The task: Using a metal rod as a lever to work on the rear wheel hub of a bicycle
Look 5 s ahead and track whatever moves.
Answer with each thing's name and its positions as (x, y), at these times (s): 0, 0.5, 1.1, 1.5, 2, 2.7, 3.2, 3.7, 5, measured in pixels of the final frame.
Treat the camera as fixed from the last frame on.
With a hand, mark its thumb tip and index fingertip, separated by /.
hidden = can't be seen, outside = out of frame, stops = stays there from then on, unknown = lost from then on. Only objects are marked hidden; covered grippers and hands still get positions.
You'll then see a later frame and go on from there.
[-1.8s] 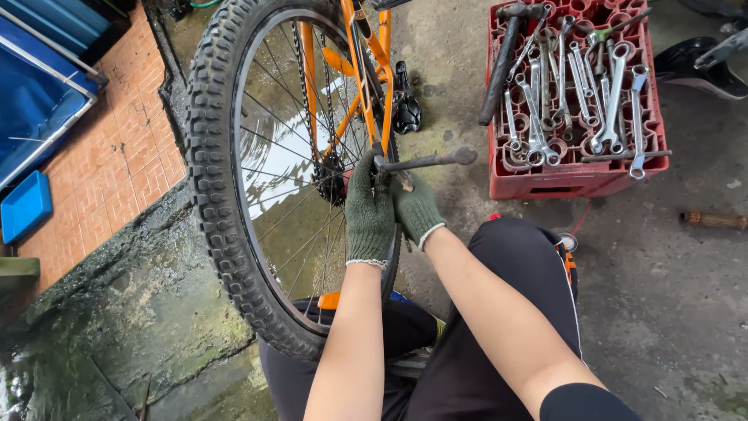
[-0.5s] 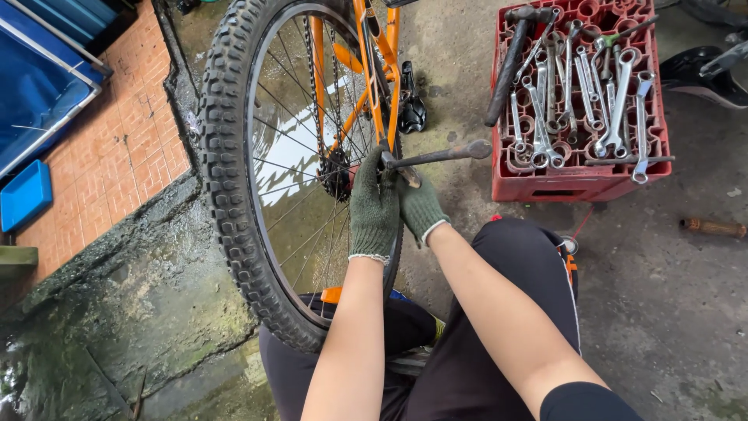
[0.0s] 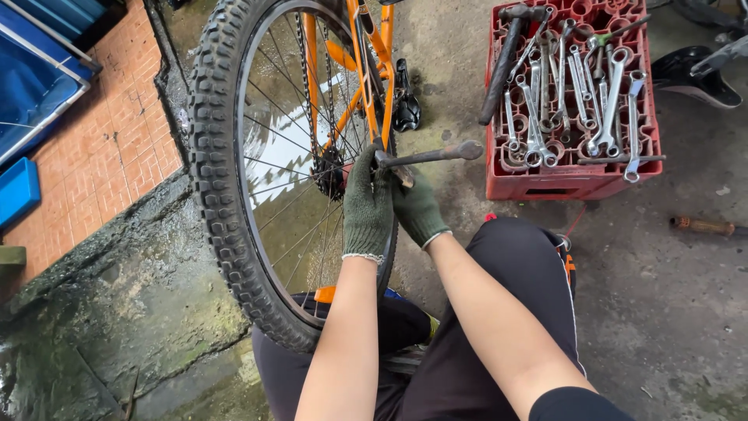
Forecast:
dark metal rod with flared end (kickstand): (429, 156) (437, 155) (436, 155) (443, 151) (450, 150) stops
right hand: (389, 165)/(388, 152) (380, 173)/(381, 164) (402, 162)/(392, 148) (382, 170)/(380, 153) (427, 153)/(411, 148) (386, 175)/(386, 161) (394, 173)/(392, 163) (385, 163)/(386, 149) (384, 174)/(386, 156)

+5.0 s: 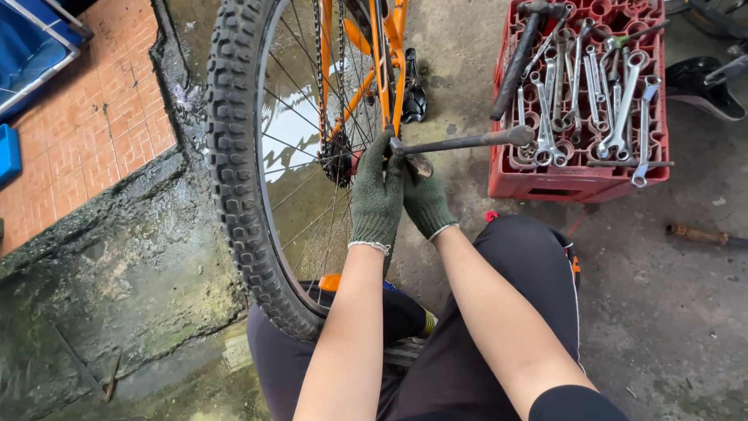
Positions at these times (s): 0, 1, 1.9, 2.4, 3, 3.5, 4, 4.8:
right hand: (388, 165)/(391, 147) (436, 141)/(417, 147) (399, 166)/(400, 156) (421, 147)/(407, 138) (398, 167)/(397, 149) (410, 156)/(403, 145) (403, 164)/(402, 153) (392, 162)/(394, 147)

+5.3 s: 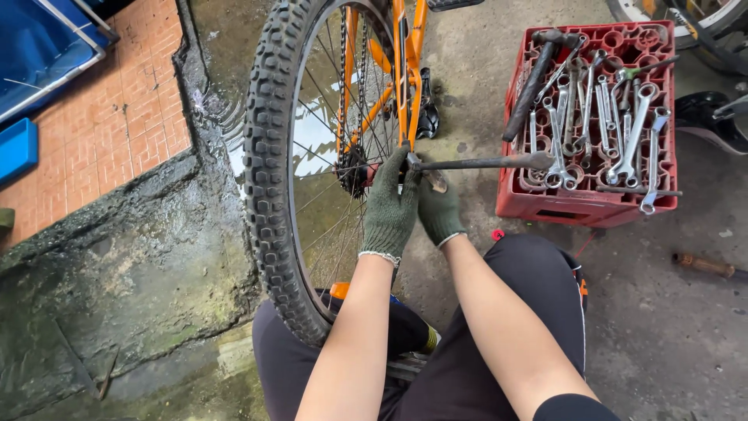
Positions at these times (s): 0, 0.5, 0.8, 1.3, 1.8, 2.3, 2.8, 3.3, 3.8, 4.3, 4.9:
right hand: (418, 166)/(412, 152) (409, 177)/(411, 168) (419, 168)/(420, 159) (434, 160)/(436, 152) (457, 151)/(458, 144) (408, 175)/(406, 160) (401, 177)/(403, 159) (415, 171)/(407, 159) (431, 164)/(409, 156) (410, 173)/(406, 160) (406, 171)/(409, 157)

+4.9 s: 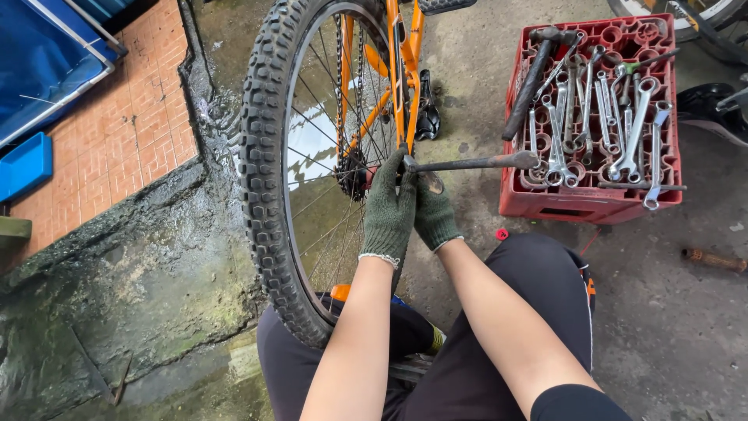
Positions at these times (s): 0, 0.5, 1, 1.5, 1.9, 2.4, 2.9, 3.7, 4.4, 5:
right hand: (406, 177)/(409, 163) (421, 161)/(431, 157) (439, 177)/(440, 168) (408, 175)/(405, 164) (397, 181)/(401, 160) (425, 169)/(428, 160) (432, 173)/(423, 162) (397, 178)/(401, 162) (402, 182)/(407, 167) (397, 180)/(405, 170)

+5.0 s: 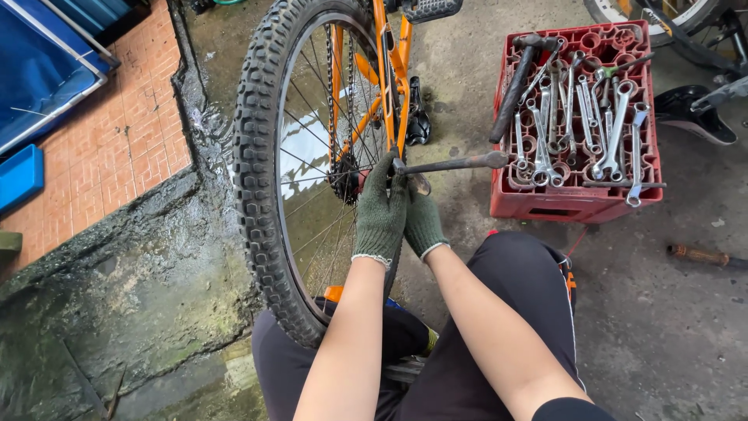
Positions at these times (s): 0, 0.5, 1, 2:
right hand: (389, 184)/(397, 174) (392, 192)/(400, 180) (413, 191)/(418, 177) (400, 176)/(390, 165)

